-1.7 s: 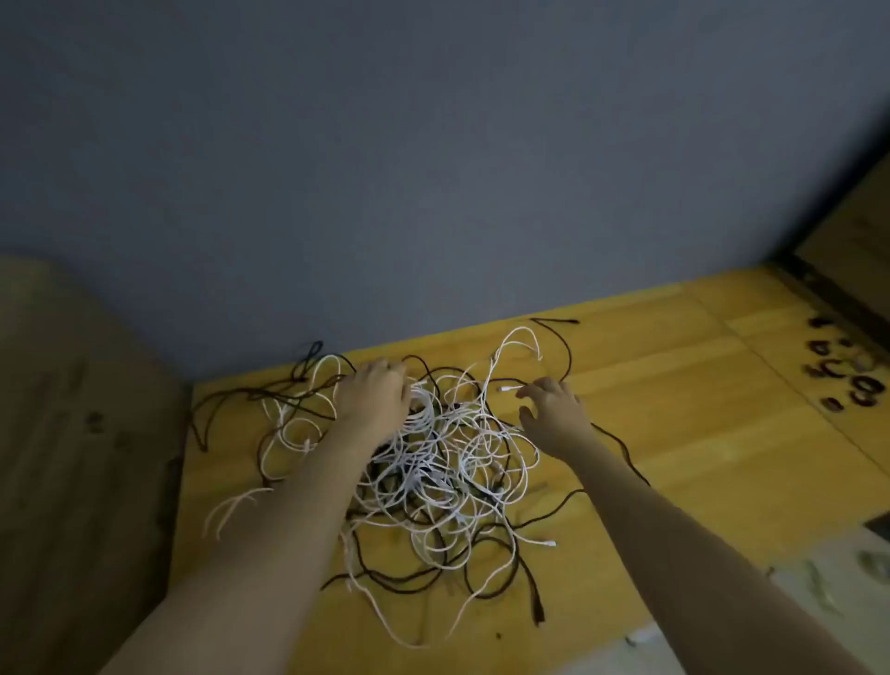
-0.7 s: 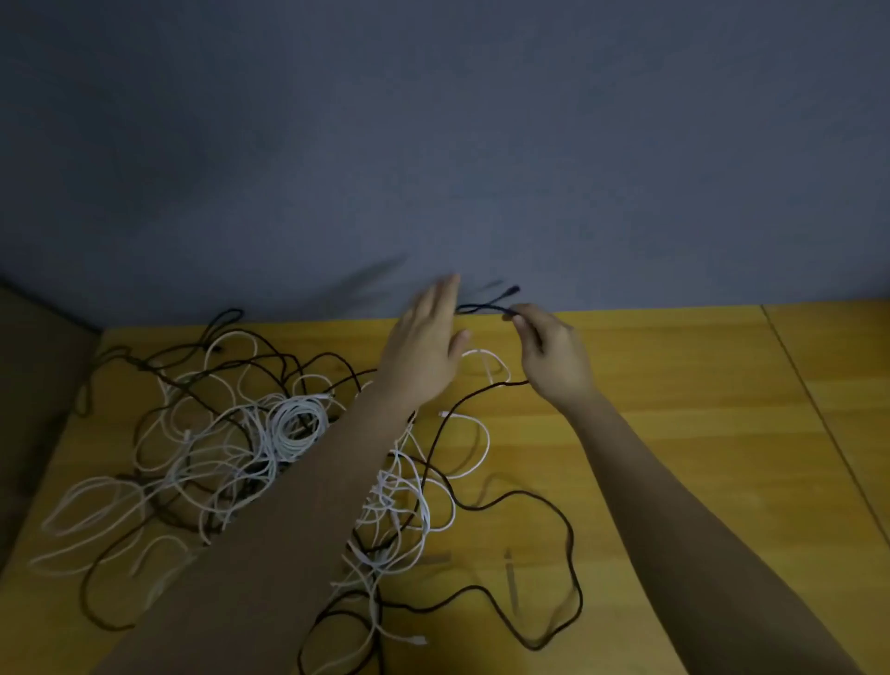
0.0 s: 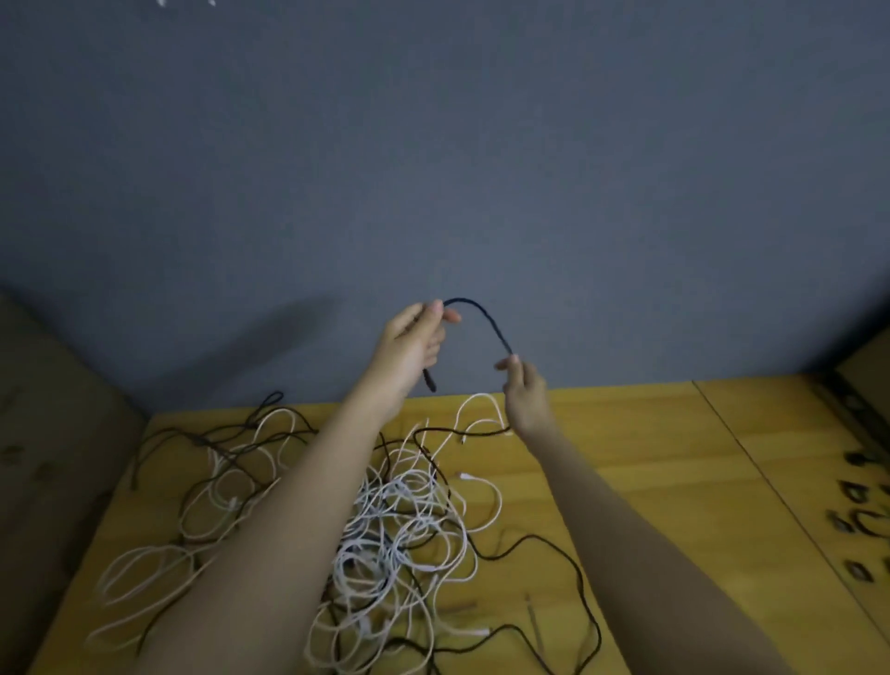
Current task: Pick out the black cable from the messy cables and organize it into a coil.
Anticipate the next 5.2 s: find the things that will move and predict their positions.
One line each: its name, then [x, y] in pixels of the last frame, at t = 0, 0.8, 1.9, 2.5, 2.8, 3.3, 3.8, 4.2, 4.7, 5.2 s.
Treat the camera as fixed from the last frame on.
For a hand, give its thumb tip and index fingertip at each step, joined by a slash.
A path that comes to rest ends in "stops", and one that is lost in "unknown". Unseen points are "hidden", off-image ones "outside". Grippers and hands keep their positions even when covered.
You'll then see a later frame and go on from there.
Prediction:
black cable: [487, 320] [424, 464] [517, 190] [381, 437] [427, 468] [468, 513] [456, 609] [485, 590] [434, 510] [468, 467]
left hand: [434, 303]/[456, 320] [392, 445]/[368, 466] [447, 210]/[431, 266] [372, 377]/[385, 382] [428, 447]/[427, 467] [465, 519]/[469, 557] [498, 606]/[488, 590] [505, 631]/[480, 666] [409, 509]/[404, 553] [456, 491]/[448, 535]
right hand: [511, 356]/[493, 369] [457, 484]/[460, 497] [555, 173]/[543, 196] [427, 514]/[397, 476] [435, 472]/[458, 459] [471, 494]/[467, 522] [503, 659]/[484, 641] [501, 575]/[505, 574] [563, 519]/[566, 494] [579, 457]/[574, 483]

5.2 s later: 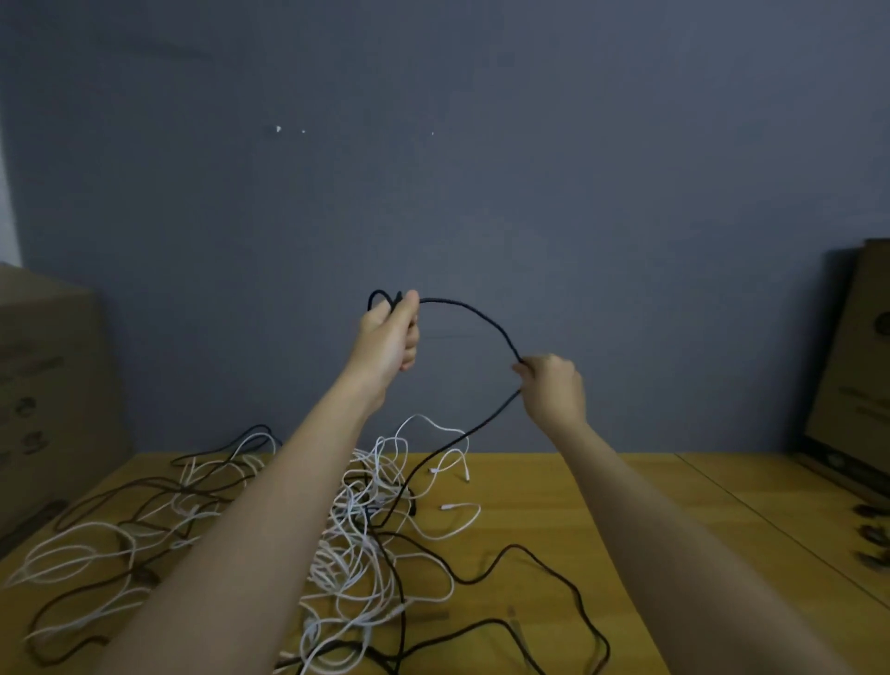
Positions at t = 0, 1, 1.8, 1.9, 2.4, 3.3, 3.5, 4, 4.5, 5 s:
black cable: [424, 302] [426, 405] [451, 454] [453, 454] [400, 423] [408, 367] [432, 430] [365, 429] [396, 527] [390, 517]
left hand: [412, 295]/[405, 322] [410, 369]/[413, 400] [471, 459]/[447, 488] [454, 424]/[444, 457] [440, 439]/[427, 439] [431, 368]/[418, 390] [429, 401]/[409, 424] [405, 424]/[406, 445] [412, 493]/[384, 518] [390, 474]/[393, 496]
right hand: [525, 363]/[525, 389] [497, 457]/[489, 451] [501, 421]/[500, 422] [483, 424]/[478, 426] [441, 496]/[434, 493] [504, 312]/[497, 304] [493, 383]/[482, 402] [391, 574]/[386, 536] [416, 527]/[389, 475] [405, 488]/[390, 476]

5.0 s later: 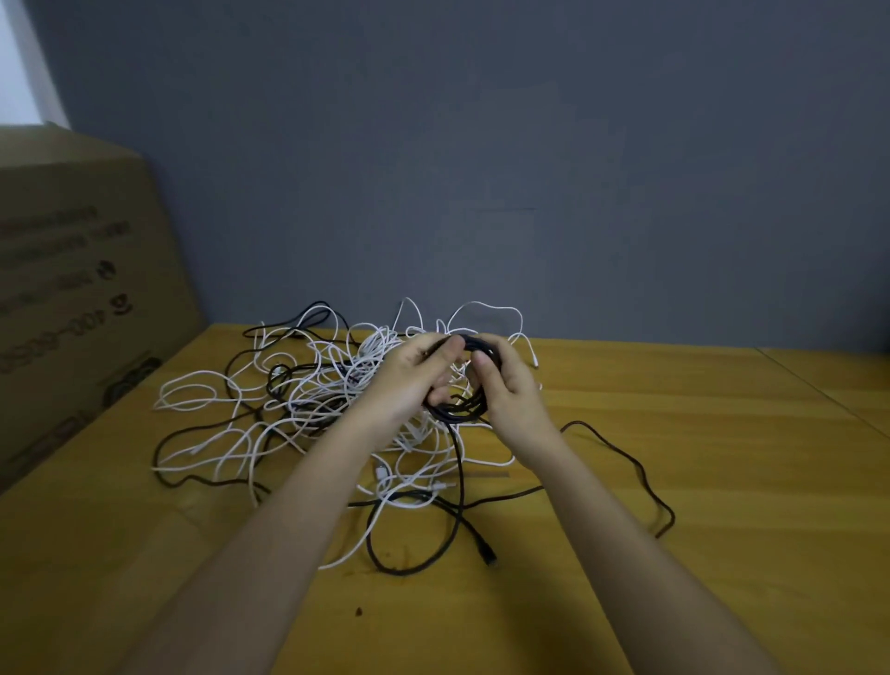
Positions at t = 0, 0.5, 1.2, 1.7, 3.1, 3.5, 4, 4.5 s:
black cable: [458, 380] [423, 301] [509, 255] [449, 292] [481, 339] [443, 309] [496, 357] [474, 286]
left hand: [459, 337]/[461, 360] [395, 253]/[397, 283] [498, 203]/[498, 237] [473, 286]/[472, 305] [487, 283]/[461, 332] [464, 286]/[463, 310] [520, 335]/[502, 376] [518, 270]/[500, 303]
right hand: [473, 353]/[457, 341] [454, 369]/[443, 381] [677, 168]/[659, 174] [501, 406]/[489, 393] [570, 281]/[557, 296] [470, 411]/[460, 380] [543, 337]/[537, 333] [479, 400]/[479, 380]

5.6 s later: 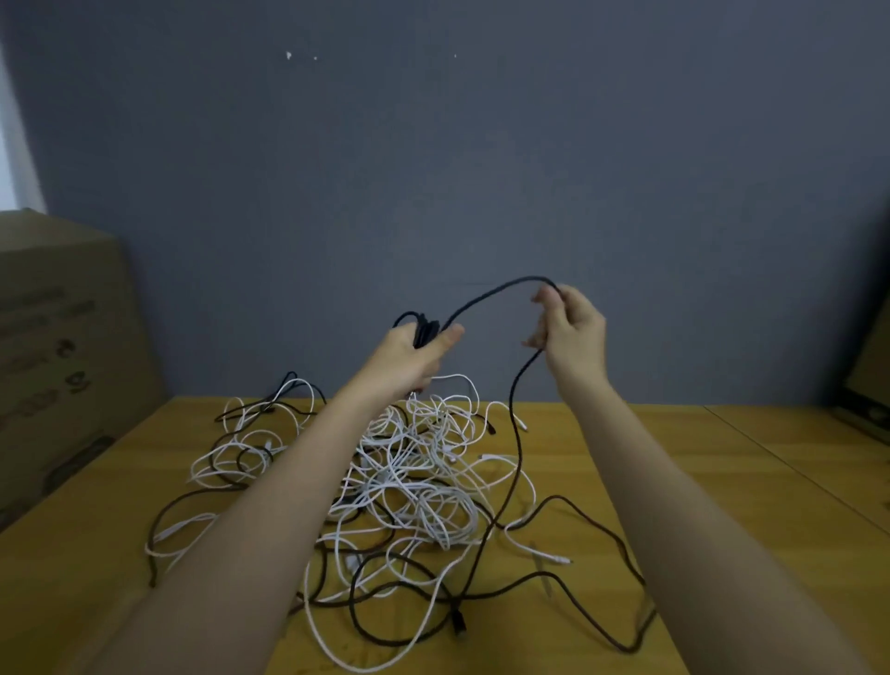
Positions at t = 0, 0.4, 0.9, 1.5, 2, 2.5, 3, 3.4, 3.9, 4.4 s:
black cable: [428, 335] [436, 360] [404, 400] [410, 393] [413, 373] [417, 384] [428, 422] [461, 446] [468, 435] [451, 447]
left hand: [462, 321]/[429, 347] [416, 303]/[427, 350] [454, 396]/[421, 410] [443, 388]/[419, 408] [439, 350]/[430, 393] [423, 332]/[428, 370] [469, 425]/[446, 439] [485, 426]/[460, 449] [445, 370]/[451, 423] [445, 382]/[447, 428]
right hand: [548, 288]/[533, 298] [446, 395]/[450, 393] [450, 435]/[449, 439] [463, 450]/[455, 449] [509, 302]/[506, 295] [447, 456]/[434, 462] [467, 467]/[462, 463] [500, 413]/[497, 409] [481, 415]/[465, 401] [451, 416]/[468, 426]

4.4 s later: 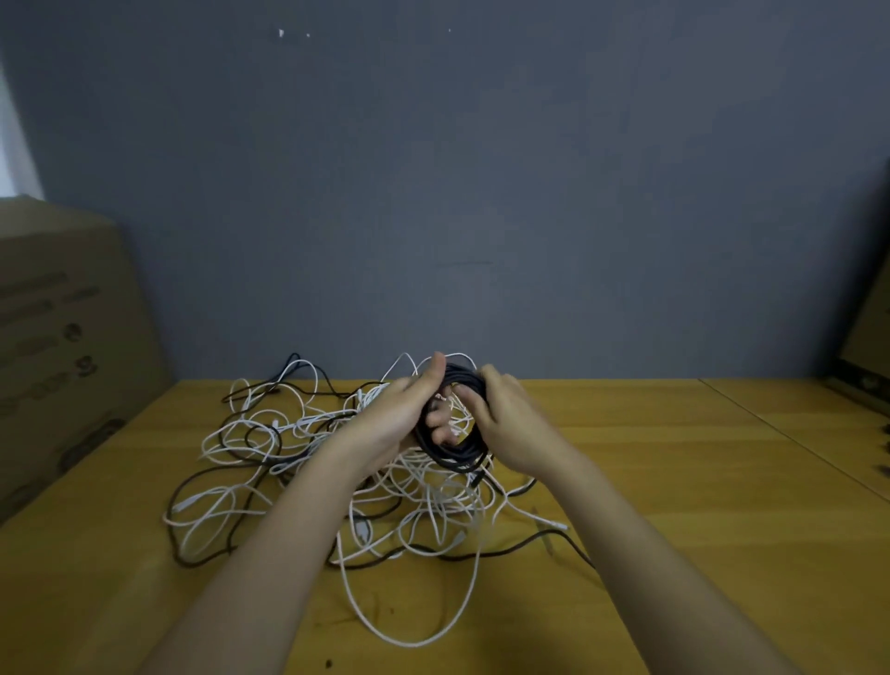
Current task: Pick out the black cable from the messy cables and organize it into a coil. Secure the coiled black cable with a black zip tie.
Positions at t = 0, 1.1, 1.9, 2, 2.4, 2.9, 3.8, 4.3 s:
black cable: [453, 416] [364, 373] [388, 429] [395, 438] [394, 442] [371, 349] [429, 251] [641, 273]
left hand: [446, 353]/[449, 398] [301, 322]/[342, 361] [399, 403]/[403, 416] [405, 405]/[412, 421] [379, 376]/[402, 423] [349, 294]/[377, 335] [425, 207]/[427, 232] [637, 218]/[642, 249]
right hand: [453, 387]/[469, 397] [456, 355]/[449, 358] [407, 440]/[435, 436] [413, 430]/[429, 420] [395, 415]/[386, 398] [384, 320]/[388, 340] [446, 226]/[440, 237] [664, 256]/[654, 272]

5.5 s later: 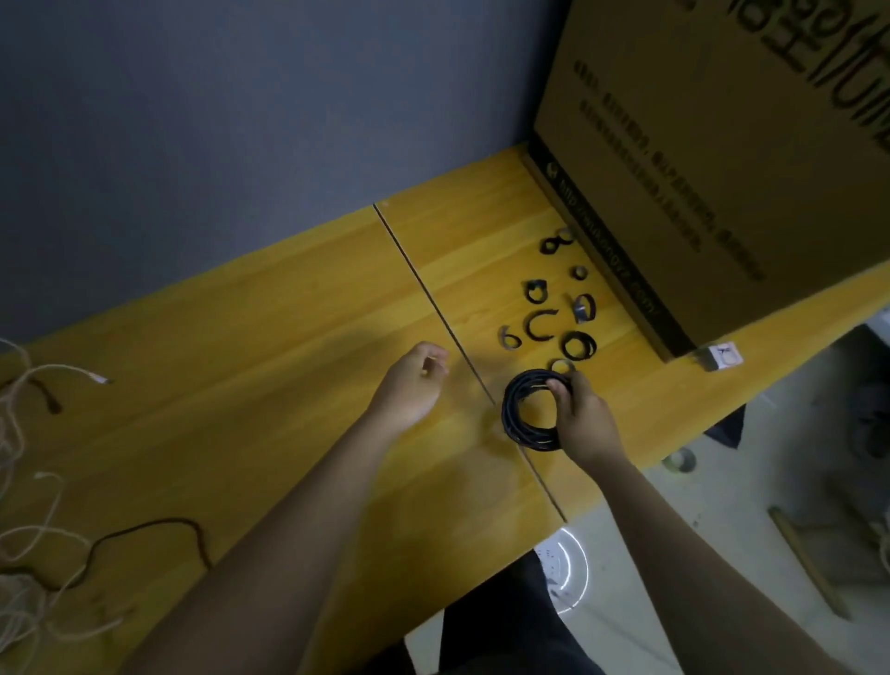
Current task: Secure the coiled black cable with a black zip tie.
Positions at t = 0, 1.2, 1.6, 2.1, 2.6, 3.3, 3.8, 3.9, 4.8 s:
black cable: [537, 409] [542, 321] [452, 393] [393, 463] [364, 467] [385, 459] [388, 469] [381, 470] [368, 464]
black cable tie strap: [538, 324] [520, 282] [411, 345] [361, 409] [343, 399] [387, 386] [392, 398] [391, 403] [360, 420]
left hand: [443, 356]/[454, 357] [504, 289]/[510, 286] [412, 351]/[412, 358] [349, 412]/[368, 402] [339, 424]/[346, 406] [377, 420]/[392, 399] [387, 430]/[380, 392] [381, 429]/[374, 391] [359, 396]/[360, 381]
right hand: [554, 378]/[555, 384] [539, 282]/[531, 290] [440, 348]/[435, 359] [392, 403]/[362, 382] [371, 426]/[355, 407] [384, 404]/[379, 397] [382, 403]/[382, 394] [382, 397]/[375, 399] [372, 409]/[354, 379]

